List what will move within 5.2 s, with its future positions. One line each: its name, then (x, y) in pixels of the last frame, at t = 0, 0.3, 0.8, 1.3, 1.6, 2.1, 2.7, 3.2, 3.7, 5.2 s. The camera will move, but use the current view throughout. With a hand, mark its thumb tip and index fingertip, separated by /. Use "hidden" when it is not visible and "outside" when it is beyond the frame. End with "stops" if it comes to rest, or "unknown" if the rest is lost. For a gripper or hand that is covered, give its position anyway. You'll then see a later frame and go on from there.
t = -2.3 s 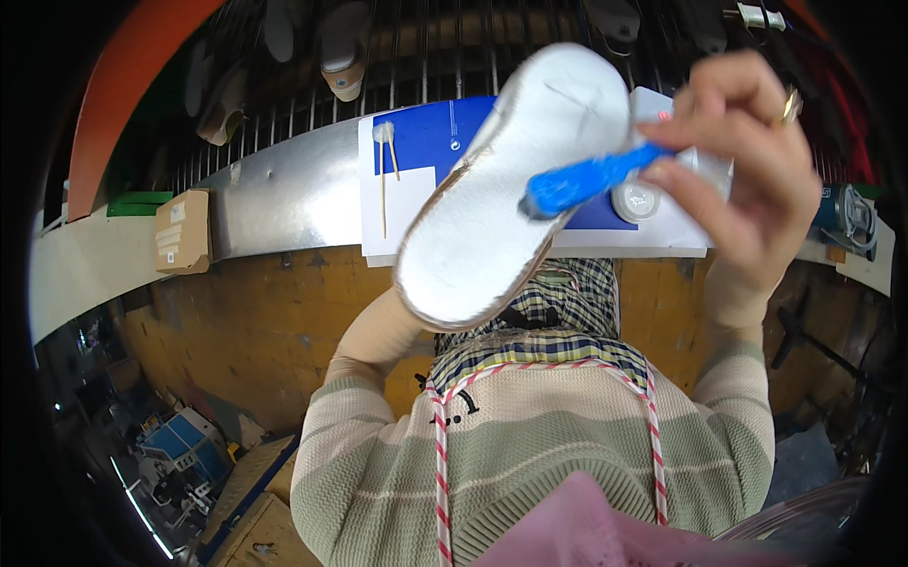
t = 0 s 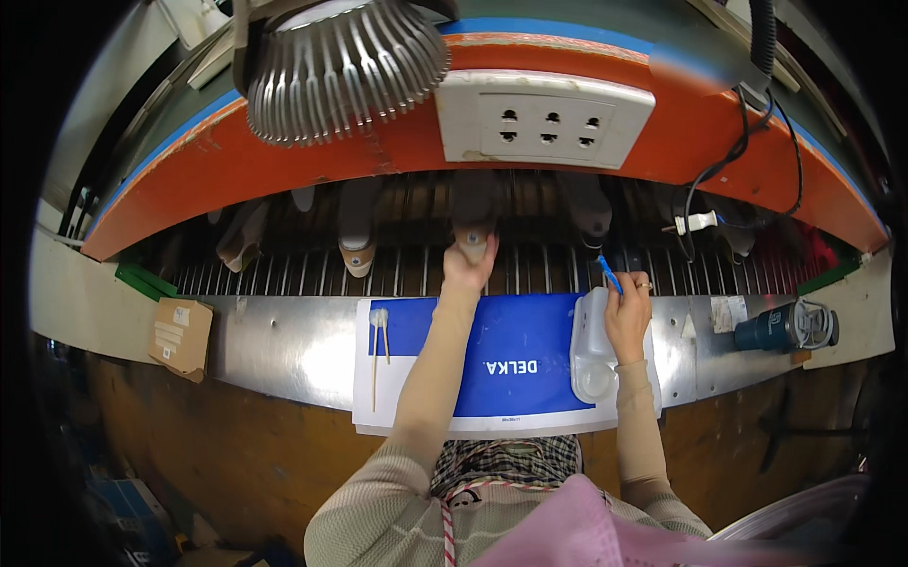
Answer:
white and tan sneaker: (474, 213) (467, 194) (482, 183) stops
white and tan sneaker: (357, 224) (357, 224) (359, 206) (308, 268) (330, 375) (444, 367) (399, 315) (397, 341) (504, 393) (509, 391)
blue toothbrush: (610, 275) (618, 276) (617, 274) (618, 270) (525, 344) (613, 341) (633, 404) (621, 391) (613, 383) (620, 263)
left hand: (458, 235)/(470, 221) (502, 190)/(470, 162) (391, 204)/(372, 183) (292, 278)/(313, 247) (306, 371)/(378, 311) (417, 420)/(441, 345) (338, 371)/(382, 316) (389, 382)/(381, 311) (481, 374)/(476, 350) (495, 402)/(520, 430)
right hand: (614, 282)/(614, 279) (617, 280)/(617, 277) (619, 280)/(618, 278) (616, 277)/(617, 272) (499, 351)/(481, 357) (565, 356)/(555, 347) (628, 407)/(636, 398) (618, 395)/(623, 392) (618, 382)/(608, 380) (626, 291)/(633, 276)

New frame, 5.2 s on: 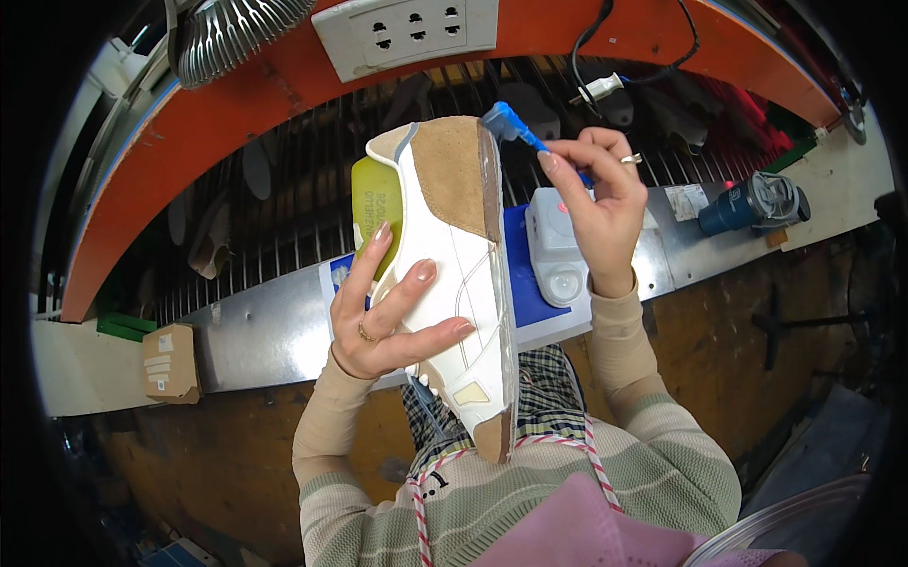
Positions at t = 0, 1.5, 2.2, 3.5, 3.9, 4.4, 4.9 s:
white and tan sneaker: (447, 276) (447, 274) (443, 260) (431, 245) (424, 234) (433, 232) (444, 228)
blue toothbrush: (531, 139) (528, 191) (519, 229) (541, 290) (580, 275) (595, 286) (555, 289)
left hand: (450, 305)/(472, 319) (447, 282)/(459, 276) (447, 266)/(442, 253) (432, 248)/(436, 223) (406, 223)/(401, 185) (422, 237)/(410, 192) (427, 225)/(431, 182)
right hand: (544, 164)/(548, 148) (540, 207)/(551, 186) (522, 251)/(522, 242) (555, 297)/(557, 273) (589, 284)/(593, 279) (603, 293)/(605, 296) (561, 305)/(565, 288)

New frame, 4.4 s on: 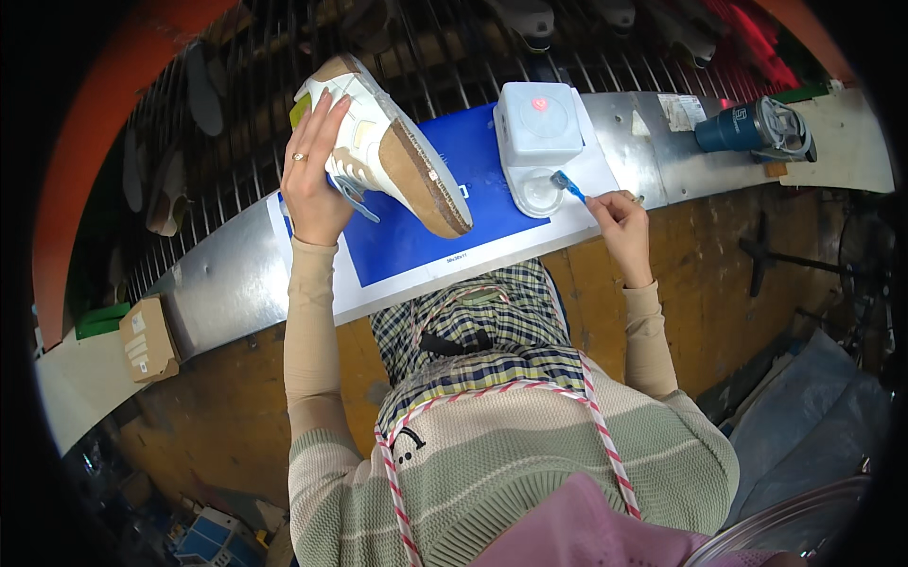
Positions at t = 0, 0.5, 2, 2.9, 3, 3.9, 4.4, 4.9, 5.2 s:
white and tan sneaker: (380, 142) (393, 135) (394, 158) (430, 213) (431, 219) (370, 217) (383, 182) (436, 197) (439, 202)
blue toothbrush: (579, 194) (532, 201) (539, 196) (530, 199) (524, 205) (573, 198) (554, 186) (492, 122) (502, 77)
left hand: (369, 149)/(347, 99) (374, 135)/(370, 83) (369, 165)/(366, 101) (406, 270)/(406, 192) (408, 282)/(409, 218) (401, 277)/(297, 209) (369, 199)/(335, 148) (431, 252)/(386, 160) (443, 280)/(391, 168)
right hand: (588, 203)/(590, 207) (540, 221)/(544, 200) (552, 202)/(556, 174) (541, 202)/(541, 165) (538, 202)/(534, 169) (575, 206)/(582, 204) (559, 185)/(551, 187) (500, 144)/(508, 123) (518, 101)/(532, 76)

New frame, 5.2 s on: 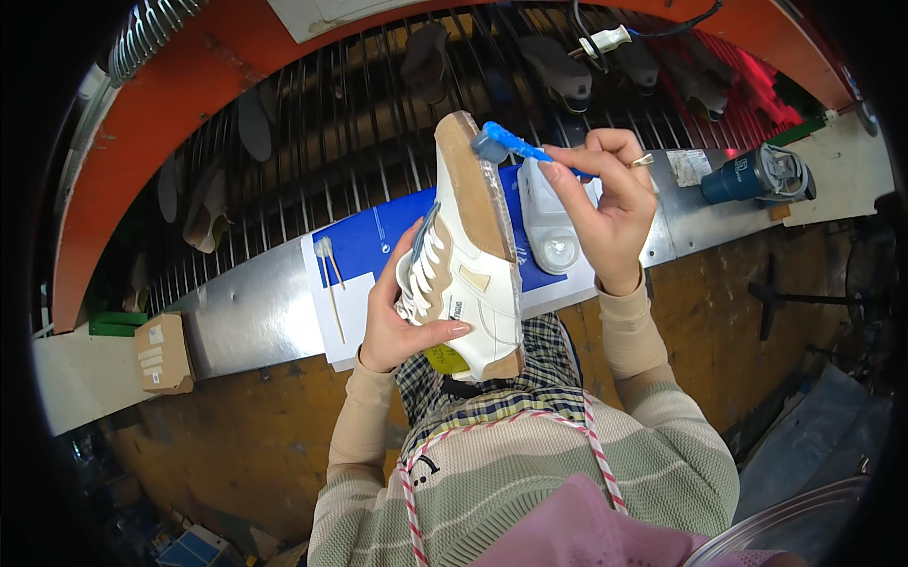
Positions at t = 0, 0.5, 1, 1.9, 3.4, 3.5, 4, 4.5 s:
white and tan sneaker: (468, 258) (467, 258) (468, 248) (463, 249) (466, 257) (463, 254) (436, 242) (447, 257)
blue toothbrush: (528, 150) (544, 168) (539, 221) (551, 209) (541, 220) (537, 224) (556, 267) (533, 224)
left hand: (470, 327)/(426, 224) (462, 331)/(417, 221) (445, 278)/(412, 209) (448, 285)/(407, 211) (418, 275)/(414, 210) (414, 262)/(409, 212) (389, 232)/(389, 198) (404, 251)/(402, 209)
right hand: (541, 172)/(552, 150) (560, 177)/(565, 154) (544, 248)/(547, 225) (568, 218)/(574, 193) (560, 249)/(561, 232) (550, 253)/(551, 240) (573, 280)/(577, 259) (558, 235)/(563, 213)

